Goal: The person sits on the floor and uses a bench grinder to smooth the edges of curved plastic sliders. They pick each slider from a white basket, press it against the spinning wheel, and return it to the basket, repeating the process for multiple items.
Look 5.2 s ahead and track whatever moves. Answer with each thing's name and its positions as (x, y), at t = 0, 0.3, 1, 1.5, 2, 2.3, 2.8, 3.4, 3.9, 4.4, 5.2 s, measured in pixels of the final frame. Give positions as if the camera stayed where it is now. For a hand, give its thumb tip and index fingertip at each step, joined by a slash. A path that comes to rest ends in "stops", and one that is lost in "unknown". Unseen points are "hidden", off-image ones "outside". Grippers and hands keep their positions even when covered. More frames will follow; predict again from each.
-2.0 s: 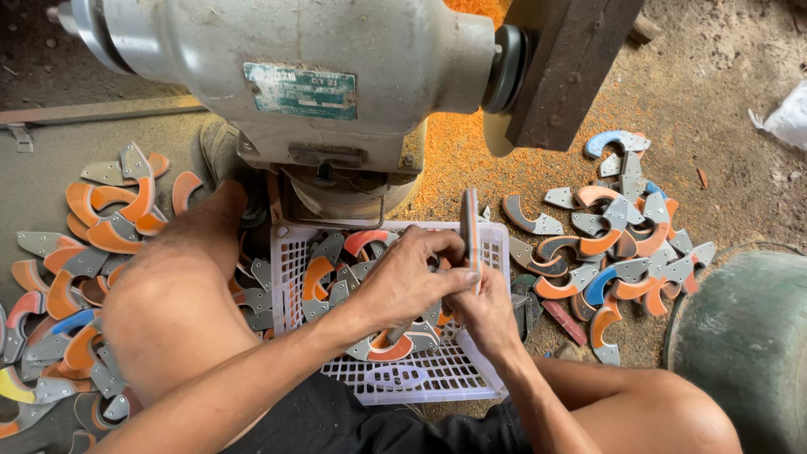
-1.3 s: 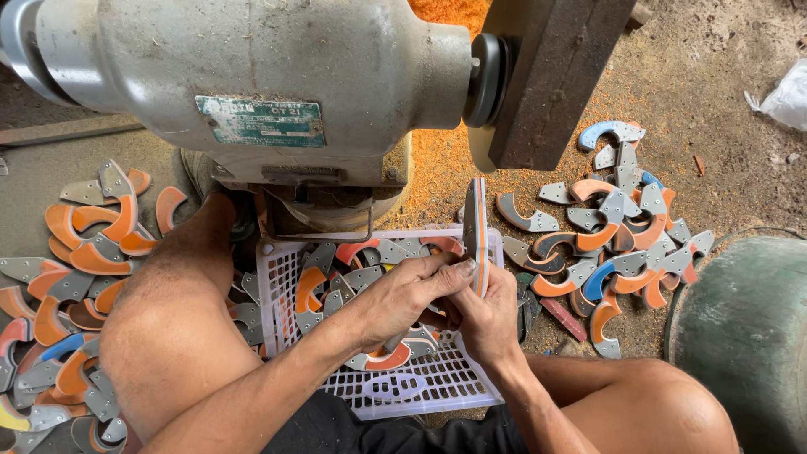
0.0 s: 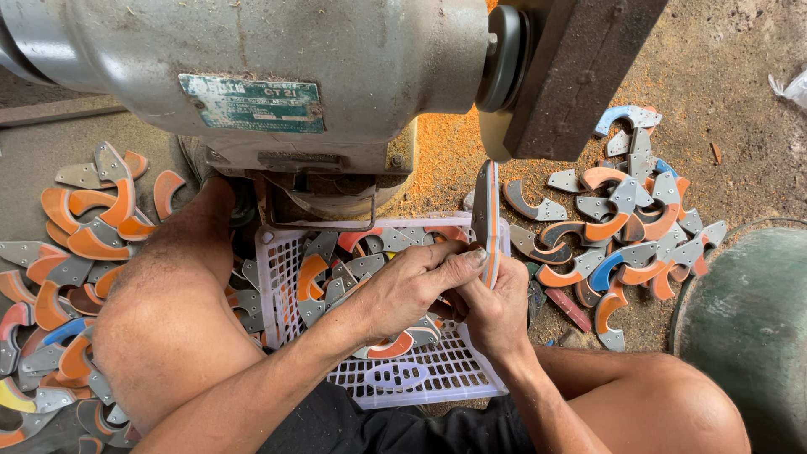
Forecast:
curved orange and grey slider: (488, 224) (487, 220) (487, 213) (488, 209) (488, 204) (489, 200) (490, 194) (490, 185) (491, 182) (493, 181) (478, 253)
left hand: (474, 253)/(481, 286) (473, 249)/(482, 281) (472, 243)/(482, 270) (474, 237)/(485, 263) (476, 229)/(486, 261) (477, 225)/(486, 257) (478, 219)/(481, 254) (475, 207)/(479, 249) (478, 198)/(483, 240) (477, 190)/(482, 239) (477, 248)/(479, 224)
right hand: (458, 261)/(458, 286) (458, 258)/(458, 283) (459, 251)/(459, 279) (459, 247)/(462, 281) (459, 239)/(461, 272) (462, 232)/(467, 268) (463, 226)/(468, 260) (462, 217)/(462, 249) (463, 208)/(466, 240) (465, 205)/(467, 233) (496, 236)/(462, 253)

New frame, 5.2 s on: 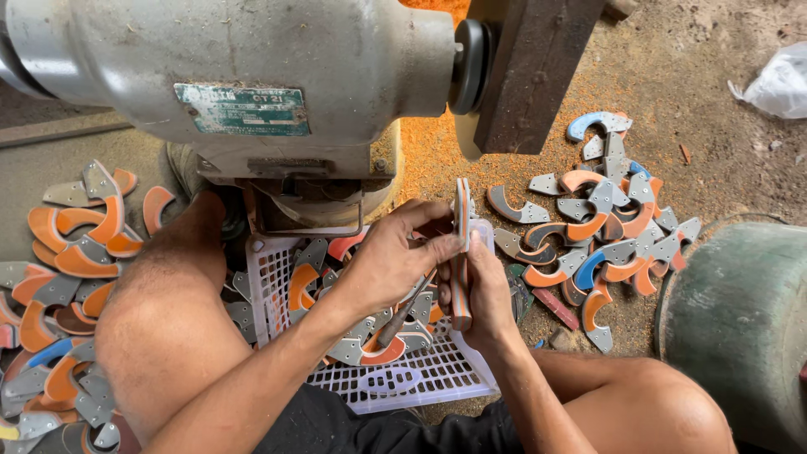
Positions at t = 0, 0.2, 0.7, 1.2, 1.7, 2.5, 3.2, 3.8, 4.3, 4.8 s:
curved orange and grey slider: (462, 250) (466, 254) (467, 243) (469, 241) (468, 237) (467, 230) (466, 227) (466, 222) stops
left hand: (460, 243)/(461, 222) (465, 254)/(464, 232) (459, 246)/(470, 238) (459, 240)/(467, 235) (456, 238)/(468, 233) (454, 229)/(463, 235) (454, 225)/(460, 235) (453, 223)/(459, 227) stops
right hand: (479, 234)/(447, 251) (480, 238)/(440, 241) (481, 224)/(447, 247) (482, 223)/(453, 250) (481, 218)/(453, 247) (477, 209)/(449, 247) (478, 207)/(452, 249) (479, 206)/(454, 233) (474, 201)/(453, 244) (472, 202)/(452, 238)

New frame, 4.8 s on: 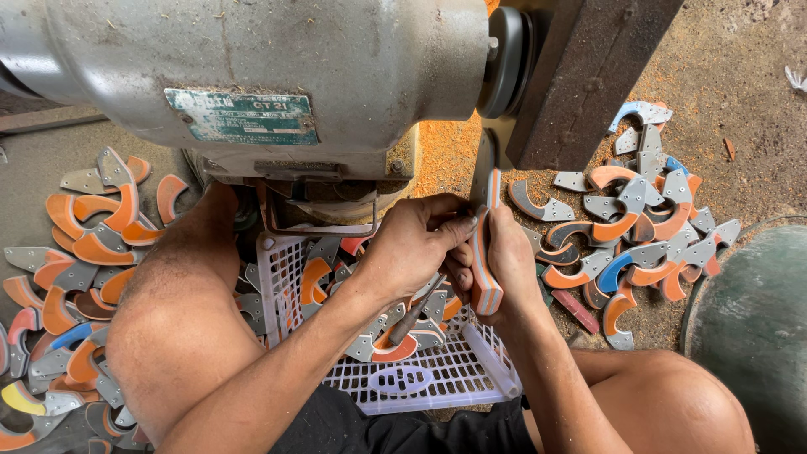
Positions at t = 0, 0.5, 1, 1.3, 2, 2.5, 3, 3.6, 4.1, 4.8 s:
curved orange and grey slider: (484, 218) (487, 216) (488, 212) (488, 210) (492, 207) (494, 207) (501, 207) (504, 207) (509, 204) (501, 199)
left hand: (471, 219)/(478, 226) (475, 215)/(481, 219) (477, 204)/(481, 218) (476, 200)/(482, 212) (480, 193)/(484, 207) (480, 191)/(484, 204) (481, 189)/(488, 199) (484, 184)/(491, 194) (490, 176)/(498, 186) (484, 175)/(485, 191)
right hand: (494, 200)/(472, 239) (496, 196)/(476, 240) (495, 186)/(479, 235) (492, 188)/(476, 226) (503, 170)/(478, 211) (505, 168)/(481, 213) (503, 173)/(482, 205) (509, 160)/(487, 200) (511, 152)/(491, 192) (498, 145)/(481, 180)

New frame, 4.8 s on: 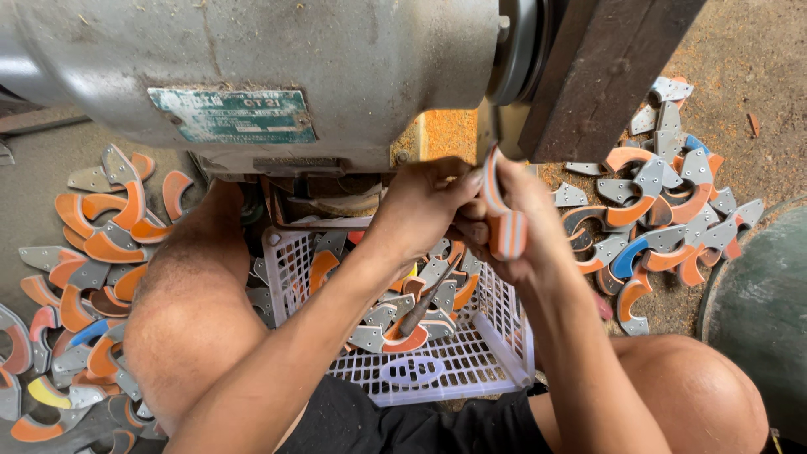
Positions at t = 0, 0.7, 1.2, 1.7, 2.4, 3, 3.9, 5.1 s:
curved orange and grey slider: (498, 202) (487, 253) (492, 237) (494, 224) (495, 174) (492, 170) hidden hidden
curved orange and grey slider: hidden hidden hidden hidden hidden hidden (401, 319) (457, 267)
left hand: (480, 177)/(482, 193) (469, 284)/(487, 231) (483, 293)/(483, 281) (484, 275)/(481, 271) (485, 217)/(475, 251) (485, 198)/(478, 241) (343, 307)/(351, 281) (460, 267)/(453, 222)
right hand: (494, 146)/(477, 183) (450, 292)/(462, 321) (458, 275)/(453, 298) (459, 264)/(463, 294) (463, 212)/(464, 243) (466, 206)/(463, 231) (399, 320)/(401, 300) (436, 325)/(437, 290)

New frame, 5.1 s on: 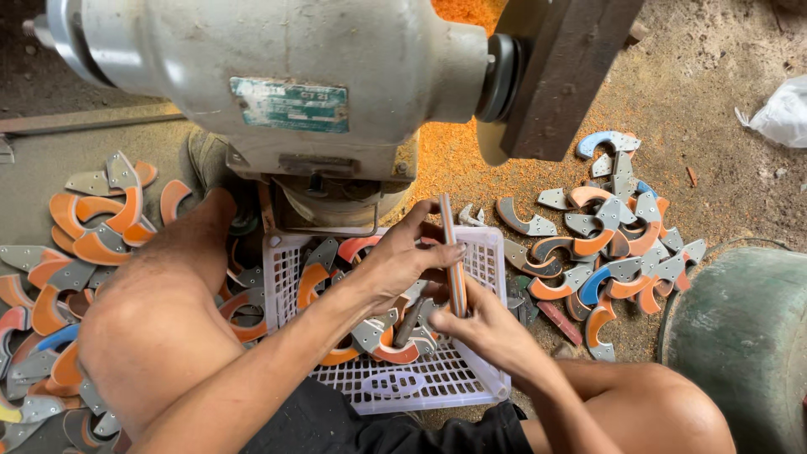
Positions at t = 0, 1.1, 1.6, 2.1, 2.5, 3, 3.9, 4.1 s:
curved orange and grey slider: (453, 256) (488, 220) (488, 219) (487, 218) (487, 213) (488, 209) (489, 201) (489, 198)
left hand: (456, 253)/(449, 219) (476, 240)/(485, 278) (474, 238)/(486, 274) (473, 238)/(488, 269) (473, 233)/(486, 271) (476, 227)/(482, 268) (478, 217)/(486, 258) (476, 214)/(487, 253)
right hand: (434, 304)/(434, 279) (465, 257)/(462, 283) (463, 257)/(463, 283) (463, 253)/(462, 281) (463, 249)/(462, 278) (464, 247)/(468, 275) (466, 238)/(471, 264) (465, 235)/(468, 262)

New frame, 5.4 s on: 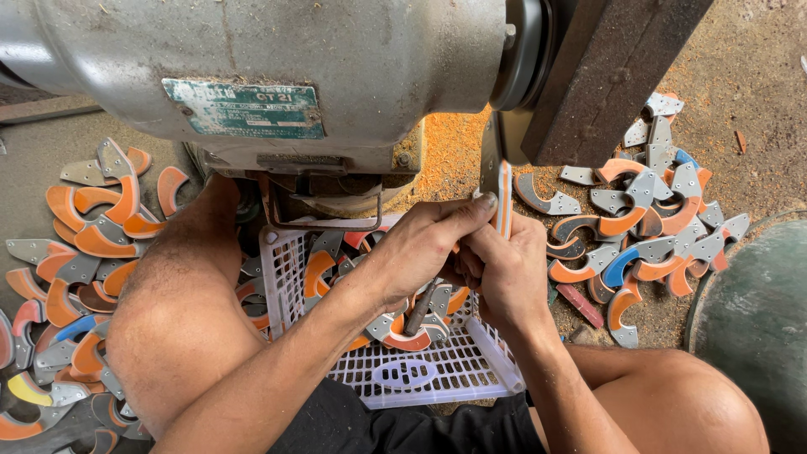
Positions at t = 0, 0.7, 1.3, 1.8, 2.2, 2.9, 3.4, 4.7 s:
curved orange and grey slider: (499, 184) (501, 182) (466, 227) (493, 259) (494, 244) (494, 236) (493, 230) (493, 221)
left hand: (482, 199)/(490, 246) (484, 191)/(494, 235) (459, 208)/(452, 196) (481, 262)/(486, 237) (482, 254)/(495, 248) (480, 244)/(492, 239) (477, 238)/(486, 237) (479, 228)/(488, 228)
right hand: (471, 218)/(471, 249) (473, 215)/(475, 244) (486, 237)/(469, 245) (508, 237)/(466, 253) (509, 223)/(477, 264) (502, 216)/(475, 253) (501, 215)/(476, 246) (499, 198)/(478, 245)

